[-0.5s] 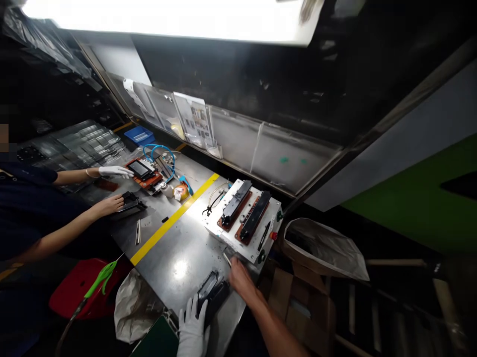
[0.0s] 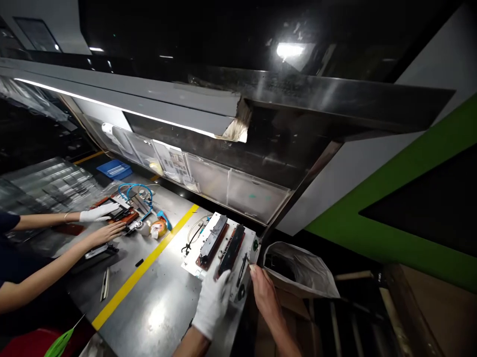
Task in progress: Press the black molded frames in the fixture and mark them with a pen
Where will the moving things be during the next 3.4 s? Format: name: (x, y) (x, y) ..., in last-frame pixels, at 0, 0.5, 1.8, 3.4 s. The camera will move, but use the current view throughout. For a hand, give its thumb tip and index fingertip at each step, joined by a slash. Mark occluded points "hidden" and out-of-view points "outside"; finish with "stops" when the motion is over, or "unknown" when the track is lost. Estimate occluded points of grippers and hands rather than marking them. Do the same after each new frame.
narrow black molded part: hidden hidden (225, 253) (228, 243)
left hand: (226, 284)/(228, 270) (233, 253)/(236, 242) (226, 271)/(228, 259) (223, 268)/(230, 254)
right hand: (253, 272)/(249, 268) (248, 251)/(240, 243) (239, 271)/(231, 263) (253, 249)/(251, 241)

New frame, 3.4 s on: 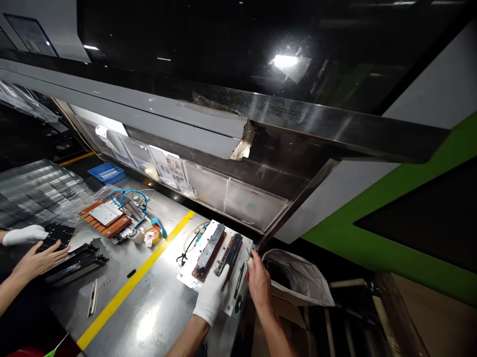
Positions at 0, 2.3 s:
left hand: (220, 281)/(227, 265) (216, 243)/(218, 234)
right hand: (251, 261)/(249, 252) (225, 242)/(218, 239)

